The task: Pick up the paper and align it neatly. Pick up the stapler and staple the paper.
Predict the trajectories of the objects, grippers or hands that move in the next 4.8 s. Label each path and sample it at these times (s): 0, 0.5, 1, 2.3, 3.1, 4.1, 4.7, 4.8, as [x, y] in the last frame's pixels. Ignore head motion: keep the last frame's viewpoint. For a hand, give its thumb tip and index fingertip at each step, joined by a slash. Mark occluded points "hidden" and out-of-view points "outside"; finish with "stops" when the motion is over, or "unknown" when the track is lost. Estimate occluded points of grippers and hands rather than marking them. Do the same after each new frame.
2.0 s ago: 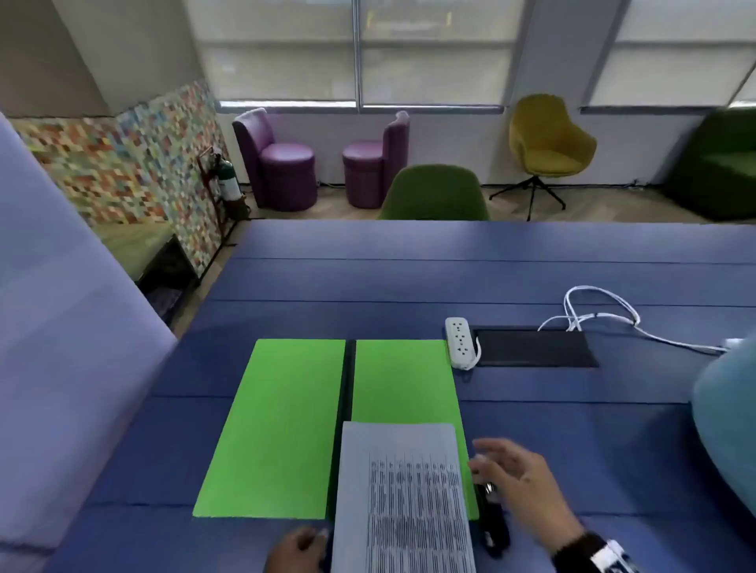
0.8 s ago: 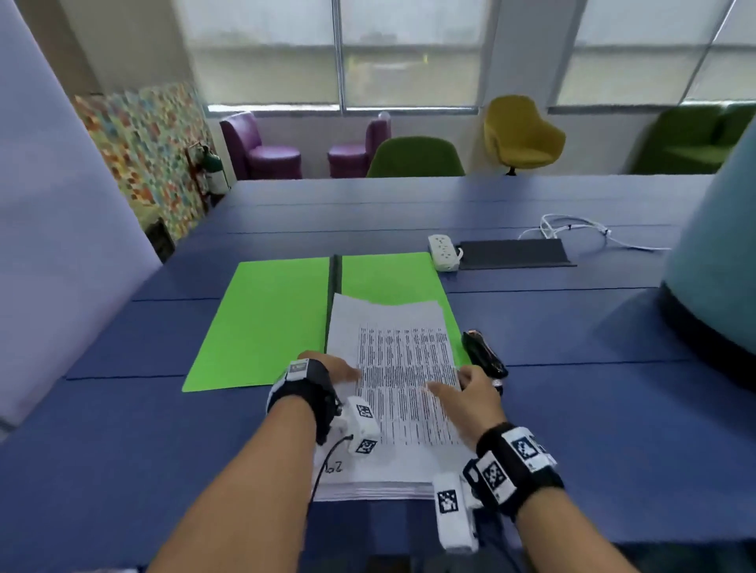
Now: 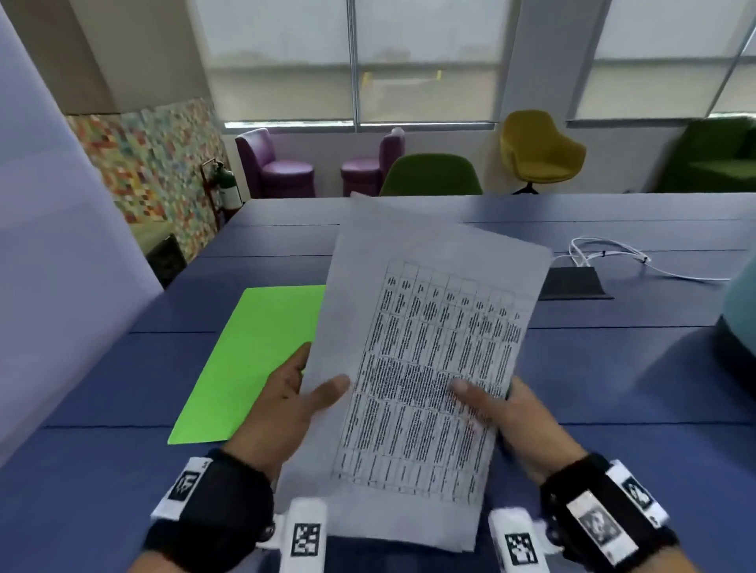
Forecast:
stack of printed papers: [413, 372] [451, 353] [462, 425] [440, 435] [437, 499] [437, 542] stops
black stapler: hidden hidden hidden hidden [509, 401] [524, 403] stops
left hand: [359, 383]/[353, 353] [374, 350]/[372, 332] [392, 357]/[373, 320] [363, 302]/[358, 305] [354, 415]/[348, 399] [361, 424]/[361, 397] [382, 416]/[385, 405] [386, 414]/[389, 396]
right hand: [449, 390]/[454, 361] [496, 327]/[513, 304] [492, 339]/[531, 323] [454, 358]/[481, 368] [519, 418]/[538, 413] [391, 413]/[396, 378] [393, 406]/[398, 394] [393, 395]/[398, 393]

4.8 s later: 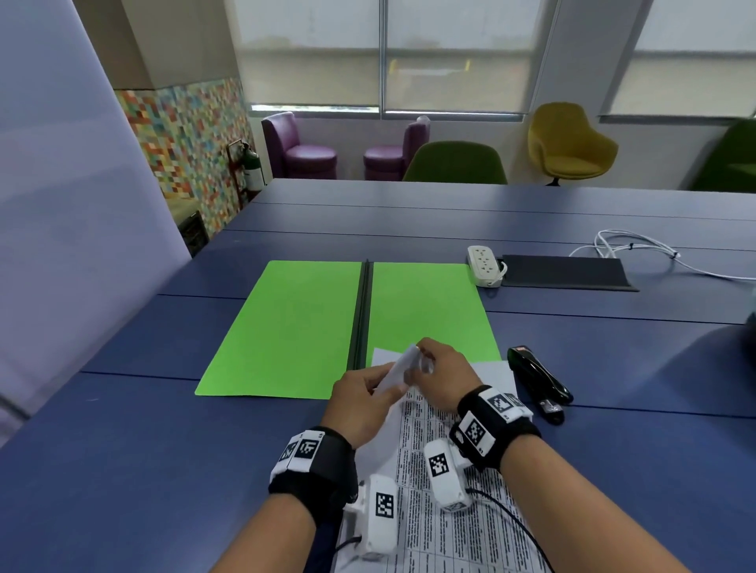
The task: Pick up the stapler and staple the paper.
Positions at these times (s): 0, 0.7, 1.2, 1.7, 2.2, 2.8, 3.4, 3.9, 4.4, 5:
printed paper set marked 29: hidden hidden hidden hidden hidden [454, 423] [465, 333] [433, 351] [448, 442] [452, 451]
black stapler: [540, 382] [540, 382] [529, 340] [518, 295] [417, 348] hidden hidden [531, 359] [531, 359] [551, 303]
left hand: [403, 380]/[407, 365] [382, 374]/[397, 377] [379, 382]/[389, 394] [383, 378]/[371, 373] [390, 376]/[393, 392] [358, 317]/[375, 314] [412, 346]/[405, 345] [390, 383]/[396, 388] [382, 389]/[381, 380] [397, 415]/[409, 424]
right hand: [410, 366]/[416, 364] [447, 350]/[437, 350] [509, 345]/[526, 337] [502, 302]/[508, 293] [405, 356]/[413, 352] [514, 310]/[489, 327] [502, 346]/[498, 333] [478, 375]/[469, 365] [503, 358]/[522, 381] [537, 296]/[543, 303]

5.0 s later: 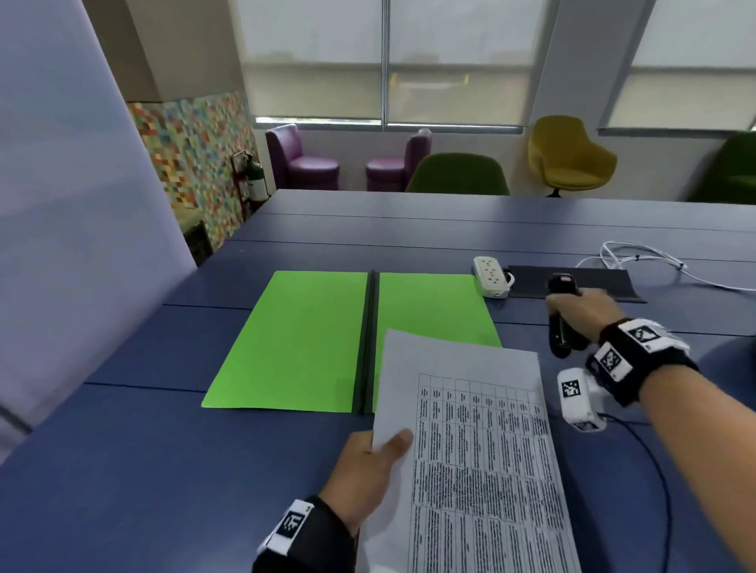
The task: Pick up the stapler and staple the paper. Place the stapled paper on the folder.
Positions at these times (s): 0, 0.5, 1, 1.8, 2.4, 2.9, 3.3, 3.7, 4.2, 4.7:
printed paper set marked 29: [467, 467] [472, 490] [466, 484] [461, 500] [490, 496] [551, 338] [485, 333] [454, 332] stops
black stapler: [563, 314] [416, 319] [410, 306] [400, 306] [571, 343] [652, 431] stops
left hand: [409, 429]/[421, 438] [412, 429]/[407, 458] [411, 430]/[402, 453] [418, 435]/[398, 466] [413, 434]/[426, 438] [425, 309]/[430, 307] [408, 400]/[412, 396] [389, 346]/[380, 345] [434, 415]/[380, 329] [351, 428]/[370, 379]
right hand: [548, 307]/[554, 315] [404, 309]/[411, 310] [398, 301]/[403, 298] [388, 303]/[396, 306] [559, 353]/[583, 335] [551, 316]/[545, 320] [501, 399]/[494, 401] [491, 343]/[496, 356] [467, 396]/[493, 363] [492, 398]/[489, 385]

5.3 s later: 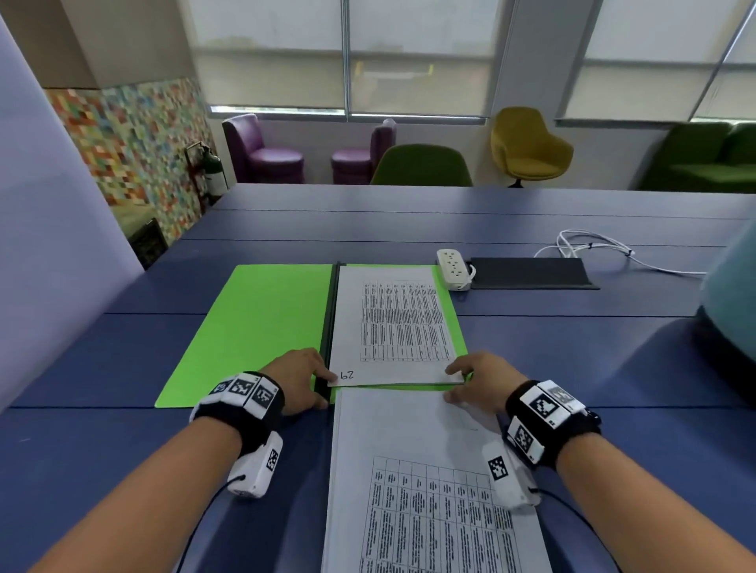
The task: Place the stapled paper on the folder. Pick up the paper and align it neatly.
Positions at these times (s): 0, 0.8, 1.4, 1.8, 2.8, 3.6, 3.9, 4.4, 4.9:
printed paper set: hidden hidden hidden hidden hidden [399, 446] [399, 354] [435, 353] [423, 447]
left hand: [328, 403]/[337, 376] [306, 382]/[316, 392] [296, 389]/[306, 398] [326, 371]/[332, 378] [383, 448]/[369, 396] [354, 393]/[343, 372] [320, 250]/[321, 237] [392, 330]/[384, 310] [386, 384]/[382, 421]
right hand: [443, 397]/[446, 372] [446, 401]/[450, 384] [435, 395]/[438, 379] [441, 401]/[447, 388] [418, 446]/[422, 392] [444, 389]/[446, 413] [465, 324]/[455, 328] [496, 335]/[490, 293] [420, 298]/[425, 220]

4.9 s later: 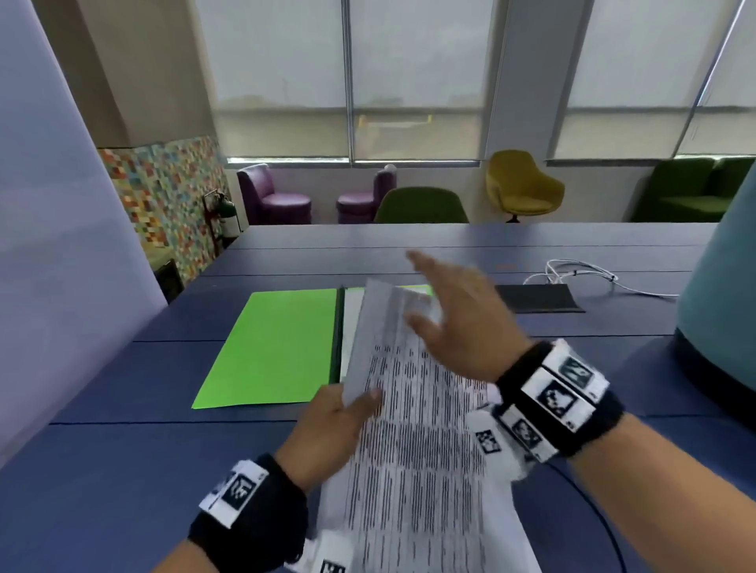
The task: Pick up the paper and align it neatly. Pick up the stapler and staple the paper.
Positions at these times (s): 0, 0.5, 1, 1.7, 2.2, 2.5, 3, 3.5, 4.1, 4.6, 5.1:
printed paper set: [413, 437] [414, 486] [411, 491] [394, 428] [401, 334] [415, 353] [413, 354] [422, 479] [424, 490] stops
black stapler: [535, 410] [535, 410] [535, 410] [535, 410] [535, 410] [535, 410] [521, 406] [513, 403] [400, 319] [373, 328] [386, 329]
left hand: [382, 385]/[379, 415] [347, 431]/[354, 420] [366, 433]/[358, 424] [325, 348]/[336, 347] [350, 278]/[340, 252] [369, 303]/[368, 286] [362, 308]/[364, 318] [380, 428]/[377, 425] [383, 436]/[386, 444] [379, 448]/[379, 454] [383, 438]/[380, 443]
right hand: [407, 310]/[410, 249] [400, 418]/[389, 418] [383, 412]/[374, 414] [423, 354]/[424, 345] [452, 313]/[453, 295] [452, 314]/[455, 293] [450, 317]/[450, 316] [512, 421]/[528, 408] [402, 284]/[404, 295] [365, 306]/[369, 304] [381, 309]/[381, 308]

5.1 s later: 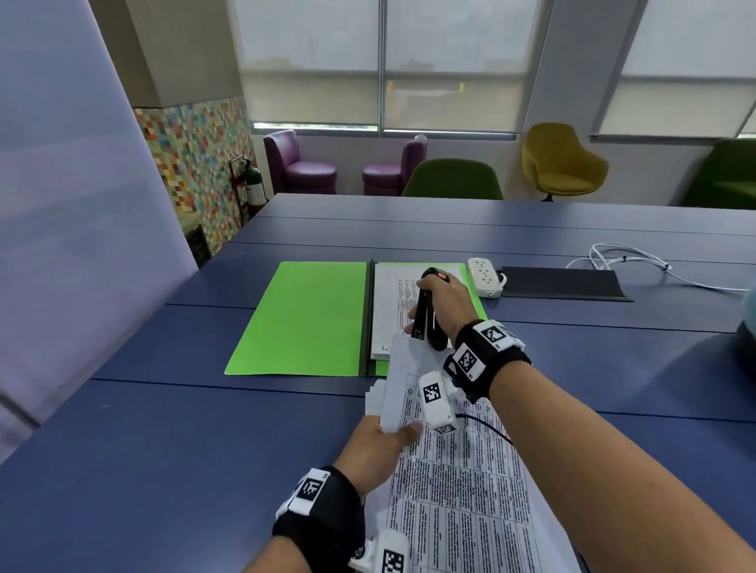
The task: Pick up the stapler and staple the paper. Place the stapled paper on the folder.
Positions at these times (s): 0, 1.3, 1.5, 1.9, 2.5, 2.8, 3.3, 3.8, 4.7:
printed paper set: [458, 473] [458, 471] [459, 466] [447, 417] [454, 320] [427, 304] [430, 282] [427, 316] [427, 316]
black stapler: [429, 308] [418, 304] [488, 296] [576, 404] stops
left hand: [417, 419]/[412, 424] [422, 420]/[413, 441] [420, 421]/[397, 446] [401, 362]/[397, 359] [417, 360]/[411, 354] [392, 342]/[389, 344] [382, 301]/[360, 300] [395, 403]/[378, 385] [398, 414]/[398, 413]
right hand: [421, 286]/[421, 286] [405, 275]/[410, 277] [475, 303]/[492, 289] [543, 301]/[519, 329] [497, 362]/[491, 364] [498, 338]/[487, 336] [485, 292]/[490, 301] [400, 428]/[409, 392] [402, 430]/[405, 380]

